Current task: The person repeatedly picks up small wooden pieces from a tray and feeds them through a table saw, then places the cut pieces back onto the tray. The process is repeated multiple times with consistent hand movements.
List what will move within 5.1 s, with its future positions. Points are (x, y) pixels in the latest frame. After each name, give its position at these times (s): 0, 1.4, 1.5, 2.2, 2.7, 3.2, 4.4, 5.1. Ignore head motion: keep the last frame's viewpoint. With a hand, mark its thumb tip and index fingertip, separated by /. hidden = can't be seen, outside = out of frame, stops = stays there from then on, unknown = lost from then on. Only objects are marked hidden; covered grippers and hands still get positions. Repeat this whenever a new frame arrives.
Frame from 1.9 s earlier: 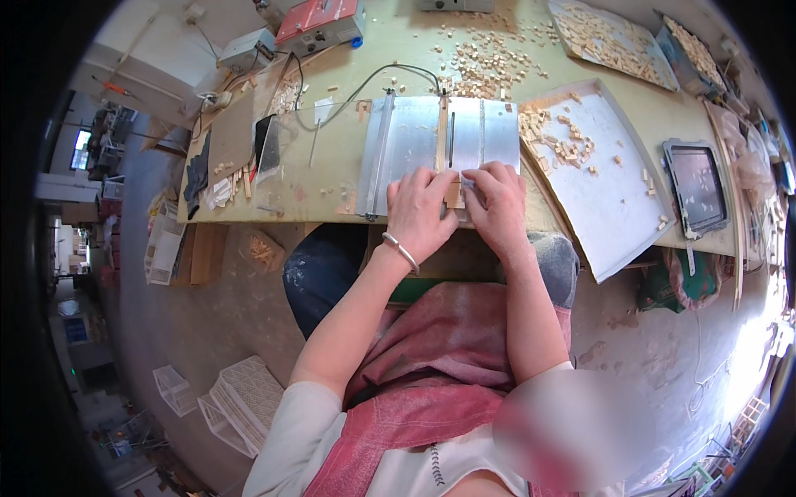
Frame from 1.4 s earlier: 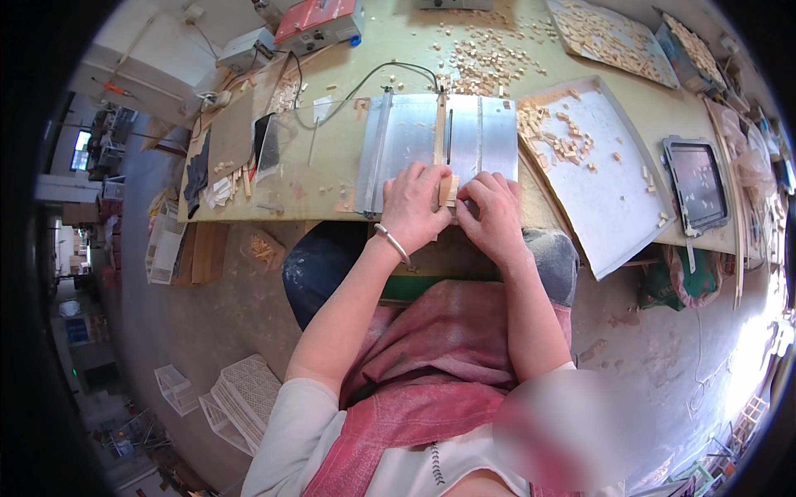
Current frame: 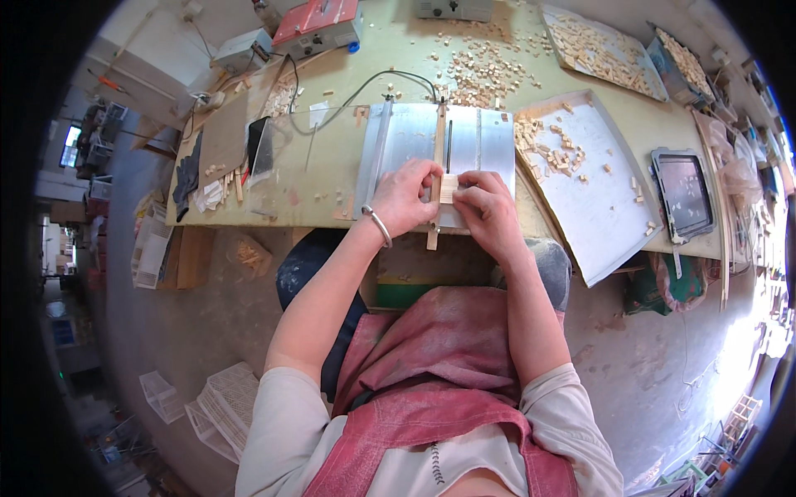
row of small wooden blocks: (448, 189) (455, 159) (455, 169) (447, 188) (448, 176) (450, 158) (447, 138) (447, 138)
left hand: (435, 203)/(437, 178) (438, 195)/(437, 168) (439, 210)/(437, 186) (442, 205)/(438, 178) (441, 193)/(438, 167) (444, 176)/(440, 150) (423, 261)/(435, 246) (405, 273)/(416, 256)
right hand: (458, 204)/(458, 199) (463, 172)/(465, 170) (464, 184)/(465, 180) (454, 206)/(455, 199) (457, 195)/(459, 192) (458, 175)/(459, 173) (622, 248)/(623, 246) (644, 240)/(644, 232)

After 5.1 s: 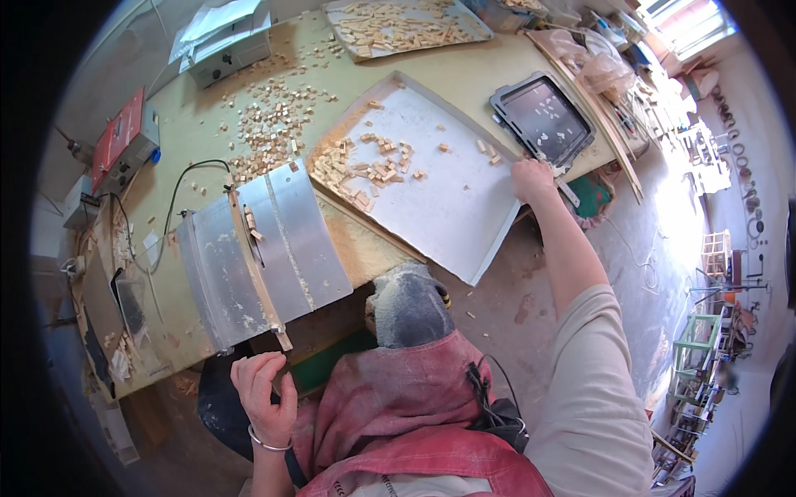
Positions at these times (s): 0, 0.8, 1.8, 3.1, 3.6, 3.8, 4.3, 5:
right hand: (522, 190)/(518, 182) (497, 198)/(501, 190) (483, 183)/(487, 181) (499, 175)/(500, 177) (491, 172)/(494, 171) (496, 162)/(498, 160) (501, 164)/(502, 160) (494, 172)/(498, 170)

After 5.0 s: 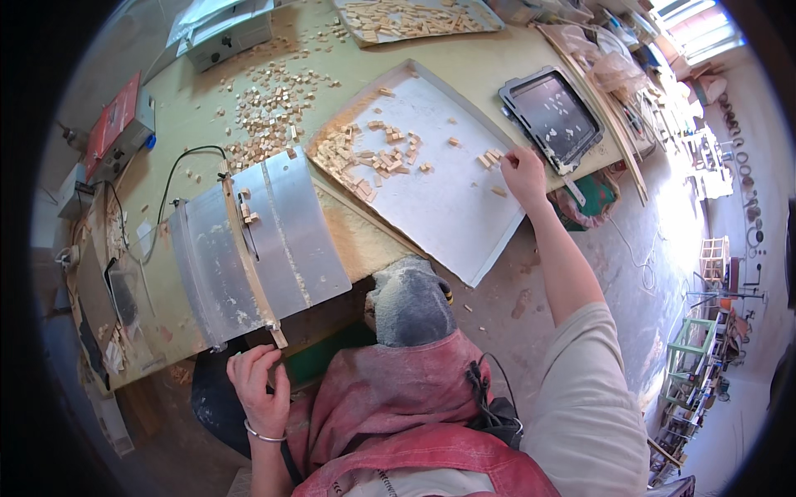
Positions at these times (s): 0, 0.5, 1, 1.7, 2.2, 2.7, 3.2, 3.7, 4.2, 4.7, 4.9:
bunch of small wooden blocks: (491, 158) (486, 162) (488, 163) (234, 344) (232, 333) (238, 328) (234, 334) (238, 334) stops
left hand: (279, 368)/(276, 355) (277, 369)/(273, 357) (279, 369)/(277, 357) (283, 324)/(276, 306) (292, 302)/(285, 286) (291, 309)/(281, 293) (290, 311)/(282, 296) (287, 303)/(262, 276) (285, 303)/(266, 269) stops
right hand: (499, 165)/(503, 163) (482, 172)/(486, 167) (483, 173)/(498, 160) (315, 278)/(311, 252) (308, 278)/(300, 269) (306, 279)/(295, 273) (304, 280)/(296, 269) (296, 268)/(286, 255) (297, 279)/(291, 275) (300, 293)/(295, 286) (300, 297)/(290, 286)

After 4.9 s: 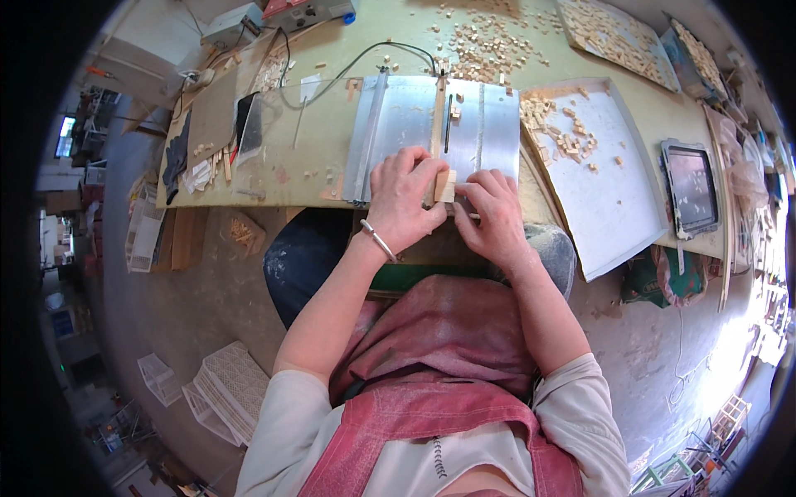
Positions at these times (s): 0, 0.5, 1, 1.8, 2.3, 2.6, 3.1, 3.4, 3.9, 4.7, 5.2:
bunch of small wooden blocks: (444, 186) (446, 185) (445, 186) (446, 169) (447, 152) (449, 141) (452, 131) (451, 167) (443, 176) (447, 140) (449, 119)
left hand: (437, 203)/(442, 169) (435, 204)/(438, 169) (435, 203)/(440, 171) (433, 182)/(433, 153) (437, 163)/(435, 138) (437, 157)/(438, 131) (439, 150)/(437, 123) (430, 203)/(433, 174) (433, 188)/(433, 159) (436, 155)/(437, 130) (439, 144)/(436, 118)
right hand: (459, 205)/(459, 190) (459, 201)/(455, 186) (460, 201)/(456, 184) (458, 184)/(454, 171) (461, 166)/(458, 154) (463, 158)/(458, 145) (465, 147)/(460, 134) (466, 178)/(461, 168) (454, 190)/(452, 176) (455, 158)/(457, 156) (460, 136)/(460, 135)

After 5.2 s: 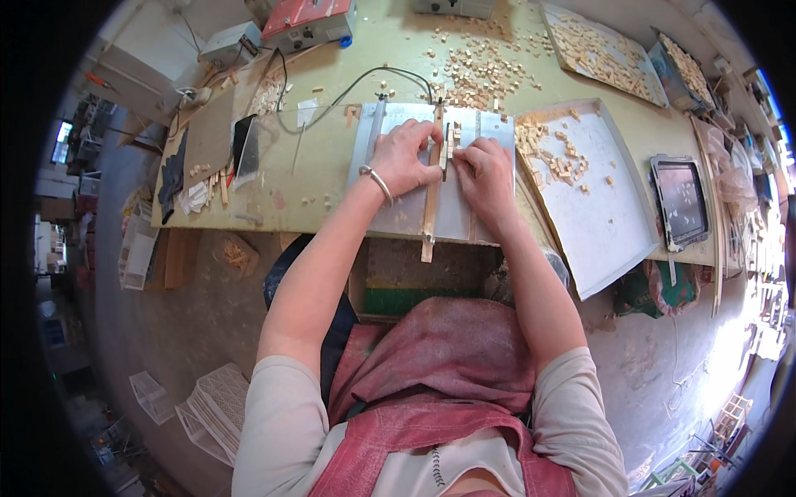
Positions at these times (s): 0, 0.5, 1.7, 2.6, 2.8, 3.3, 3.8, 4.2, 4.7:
small pale wooden block: hidden hidden (576, 194) (553, 219) (528, 227) (461, 246) (459, 235) (460, 233) (459, 228)
small pale wooden block: (608, 181) (608, 181) (608, 181) (608, 181) (608, 181) (608, 181) (610, 181) (605, 195) (467, 210)
left hand: (436, 171)/(433, 145) (425, 250)/(426, 241) (364, 250)/(368, 241) (405, 266)/(413, 257) (423, 267)/(433, 255) (451, 248)/(453, 241) (448, 237)/(449, 231) (449, 236)/(451, 229) (450, 234)/(453, 222)
right hand: (457, 162)/(457, 161) (480, 174)/(480, 168) (580, 204)/(578, 197) (559, 227)/(556, 214) (532, 236)/(530, 221) (483, 248)/(484, 233) (610, 189)/(610, 179) (600, 196)/(601, 191) (469, 209)/(470, 212)

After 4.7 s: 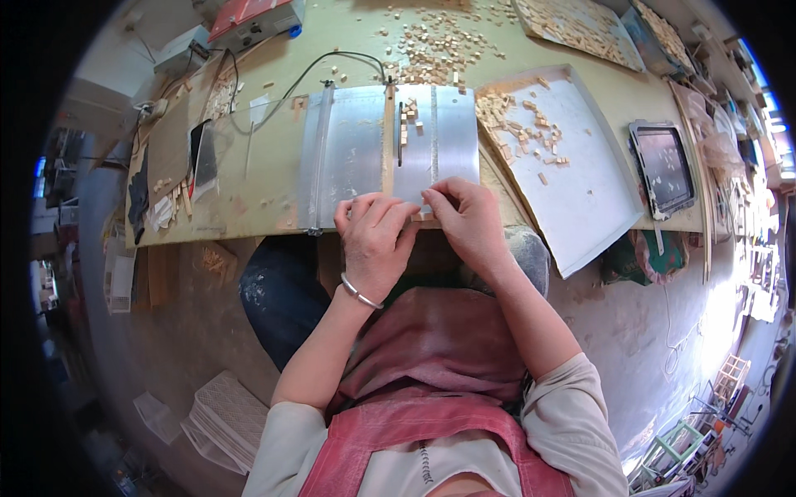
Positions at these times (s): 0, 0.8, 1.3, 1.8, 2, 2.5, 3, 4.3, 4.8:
small pale wooden block: (420, 215) (405, 213) stops
few short wooden blocks: hidden hidden hidden hidden (560, 162) (556, 163) (557, 163) (552, 167) (534, 172)
left hand: (412, 222)/(413, 209) (400, 222)/(402, 203) (396, 223)/(394, 203) (385, 227)/(387, 210) stops
right hand: (430, 193)/(432, 196) (417, 219)/(413, 209) (410, 221)/(411, 215) (474, 198)/(478, 191) (565, 171)/(568, 162) (566, 169)/(563, 163) (558, 167)/(558, 158) (555, 178)/(548, 162) (525, 185)/(528, 167)

